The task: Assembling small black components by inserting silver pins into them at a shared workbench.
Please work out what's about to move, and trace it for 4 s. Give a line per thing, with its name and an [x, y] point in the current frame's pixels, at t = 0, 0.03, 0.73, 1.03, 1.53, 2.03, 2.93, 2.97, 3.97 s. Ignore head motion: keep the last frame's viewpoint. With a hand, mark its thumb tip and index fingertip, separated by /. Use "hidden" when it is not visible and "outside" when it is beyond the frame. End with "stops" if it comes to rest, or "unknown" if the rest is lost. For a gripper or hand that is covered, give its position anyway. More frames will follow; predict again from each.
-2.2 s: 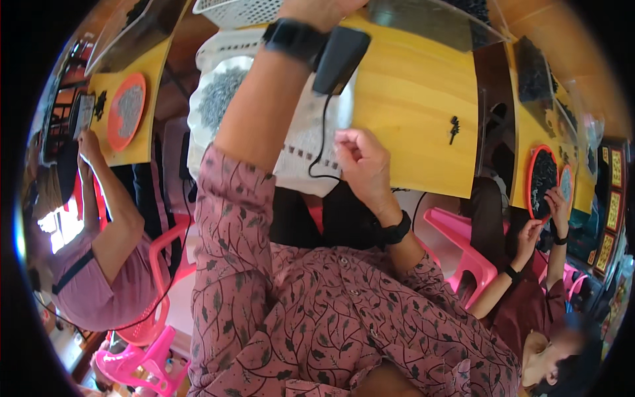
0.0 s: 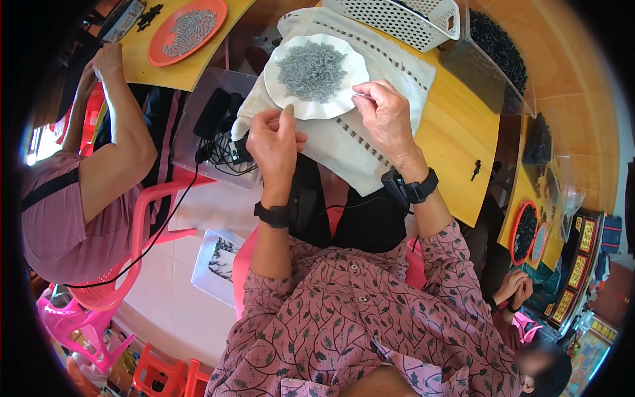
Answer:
white scalloped plate of silver pins: [316, 76] [315, 76] [321, 82] [351, 82] [430, 108] [447, 115] [448, 113] [448, 114] [427, 120]
left hand: [292, 108]/[285, 115] [291, 107]/[286, 116] [294, 107]/[297, 115] [319, 108]/[321, 115] [313, 111]/[309, 108] [277, 117]/[264, 104] [345, 101]/[340, 96] [346, 100]/[340, 96] [358, 89]/[360, 86]
right hand: [357, 97]/[358, 90] [358, 98]/[359, 92] [366, 96]/[365, 101] [388, 105]/[386, 116] [449, 142]/[442, 145] [455, 143]/[449, 143] [453, 141]/[449, 143] [454, 141]/[449, 143] [440, 152]/[436, 154]

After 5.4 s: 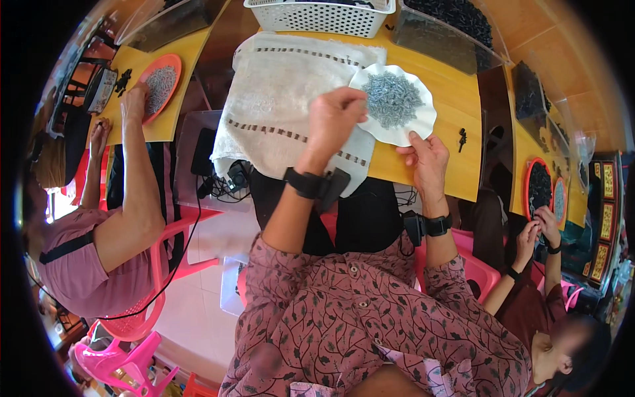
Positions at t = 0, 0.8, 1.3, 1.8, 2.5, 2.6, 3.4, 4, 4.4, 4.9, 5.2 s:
white scalloped plate of silver pins: [392, 103] [388, 104] [379, 108] [378, 114] [401, 104] [409, 100] [421, 91] stops
white towel with brown dashed stripes: [296, 107] [296, 107] [296, 107] [296, 107] [296, 107] [300, 109] [286, 110] [287, 113] [282, 114] [291, 107] [305, 114]
left hand: [361, 100]/[362, 96] [356, 119]/[357, 120] [344, 127]/[345, 127] [341, 134]/[343, 134] [261, 128]/[252, 128] [241, 136]/[227, 141] [338, 132]/[327, 132] [279, 108]/[269, 113] [221, 123]/[220, 130] [235, 119]/[236, 124] [266, 112]/[266, 116]
right hand: [412, 132]/[411, 134] [412, 134]/[411, 134] [404, 139]/[403, 140] [404, 146]/[403, 145] [424, 136]/[424, 137] [429, 131]/[428, 131] [433, 115]/[429, 116] [396, 137]/[401, 131] [376, 139]/[380, 132] [341, 137]/[351, 136] [389, 127]/[395, 129]

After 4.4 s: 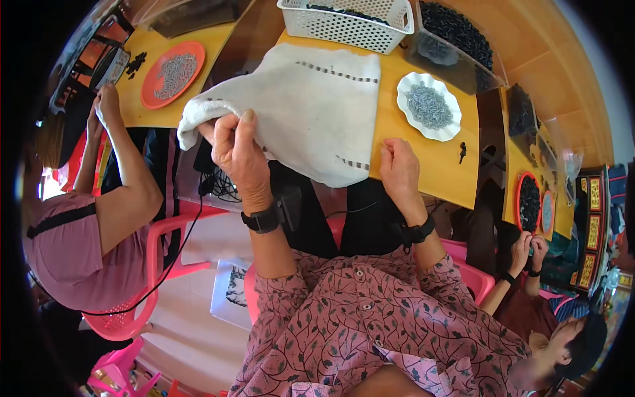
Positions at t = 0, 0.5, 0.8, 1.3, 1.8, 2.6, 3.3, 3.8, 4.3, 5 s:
white scalloped plate of silver pins: [429, 106] [429, 106] [429, 106] [429, 106] [428, 104] [435, 104] [429, 100] [362, 104] [325, 97] [321, 95]
white towel with brown dashed stripes: [308, 114] [309, 110] [321, 118] [330, 121] [332, 124] [331, 125] [352, 135] [366, 136] stops
left hand: [249, 114]/[246, 121] [256, 114]/[255, 119] [287, 111]/[287, 115] [252, 121]/[238, 114] [277, 105]/[262, 91] [300, 105]/[284, 93] [327, 106]/[324, 93] [328, 118]/[334, 115] [300, 116]/[305, 113] [292, 114]/[293, 109]
right hand: [385, 148]/[388, 141] [353, 143]/[361, 143] [399, 137]/[404, 139] [422, 148]/[422, 147] [436, 126]/[428, 130] [440, 131]/[437, 128] [437, 131]/[432, 127] [377, 133]/[369, 137] [462, 147]/[468, 139] [449, 142]/[457, 140]

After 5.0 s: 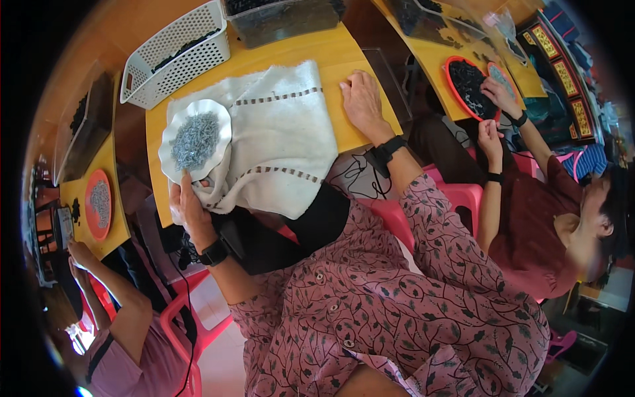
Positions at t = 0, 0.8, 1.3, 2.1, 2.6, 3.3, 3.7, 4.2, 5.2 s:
white scalloped plate of silver pins: [195, 141] [190, 146] [190, 146] [190, 146] [190, 146] [190, 146] [190, 146] [185, 152] [146, 201]
white towel with brown dashed stripes: [260, 139] [260, 139] [260, 139] [260, 139] [260, 139] [260, 139] [260, 139] [260, 139] [297, 108]
left hand: [186, 173]/[187, 167] [300, 131]/[297, 111] [343, 105]/[338, 82] [400, 141]/[412, 124] [349, 179]/[353, 169] [322, 192]/[321, 181] [182, 194]/[186, 194] [178, 177]/[187, 174] [151, 236]/[154, 230]
right hand: [341, 86]/[349, 79] [367, 77]/[365, 73] [373, 78]/[362, 73] [391, 108]/[381, 110] [393, 110]/[392, 113] [400, 107]/[394, 105] [378, 81]/[377, 75] [229, 169]/[228, 165] [326, 93]/[324, 88]

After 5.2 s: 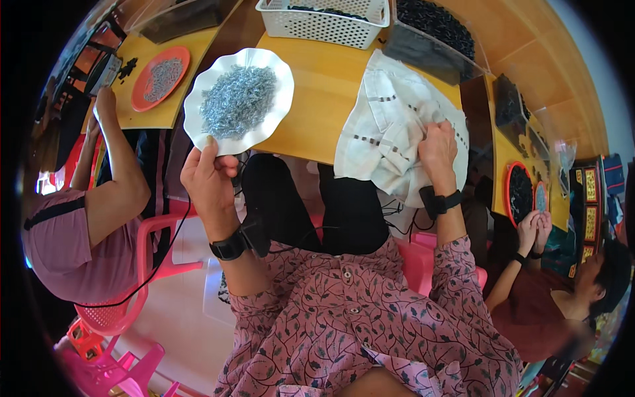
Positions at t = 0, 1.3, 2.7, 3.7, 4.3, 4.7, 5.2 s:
white scalloped plate of silver pins: [239, 101] [202, 117] [202, 122] [272, 62] stops
white towel with brown dashed stripes: [399, 127] [361, 98] [335, 91] [335, 91] [338, 107] [335, 103] [336, 97]
left hand: [211, 137]/[217, 134] [172, 174]/[181, 170] [180, 171]/[188, 169] [255, 81]/[258, 81] [286, 128]/[286, 130] [346, 153]/[340, 136] [344, 143]/[340, 139]
right hand: [429, 132]/[428, 127] [262, 55]/[263, 57] [278, 109]/[279, 104] [382, 134]/[379, 130] [400, 139]/[402, 140] [389, 122]/[389, 103] [387, 115]/[388, 103]

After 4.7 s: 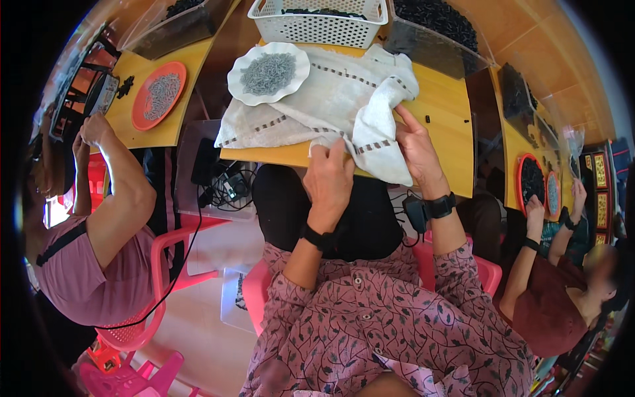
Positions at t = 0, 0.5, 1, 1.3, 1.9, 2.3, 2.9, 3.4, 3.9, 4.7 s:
left hand: [348, 159]/[340, 142] [345, 149]/[341, 146] [344, 152]/[339, 149] [342, 153]/[338, 150] [343, 156]/[338, 155] [349, 165]/[343, 165] [348, 170]/[342, 166] [345, 177]/[342, 162] [361, 158]/[352, 169] [349, 138]/[377, 128]
right hand: [389, 124]/[389, 104] [388, 117]/[388, 103] [433, 127]/[435, 123] [462, 124]/[467, 120] [460, 120]/[459, 114] [442, 74]/[443, 71] [421, 80]/[420, 80] [444, 57]/[442, 50] [429, 113]/[430, 116] [401, 83]/[391, 72]

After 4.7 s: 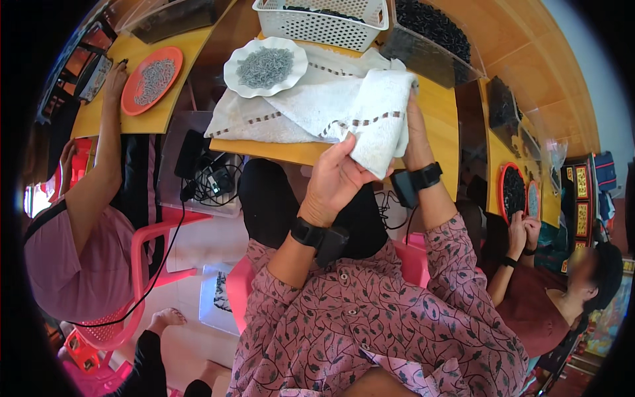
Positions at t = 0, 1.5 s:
white towel with brown dashed stripes: [332, 104] [346, 116]
left hand: [345, 136]/[372, 128] [372, 173]/[373, 188]
right hand: [397, 87]/[387, 77] [450, 110]/[463, 107]

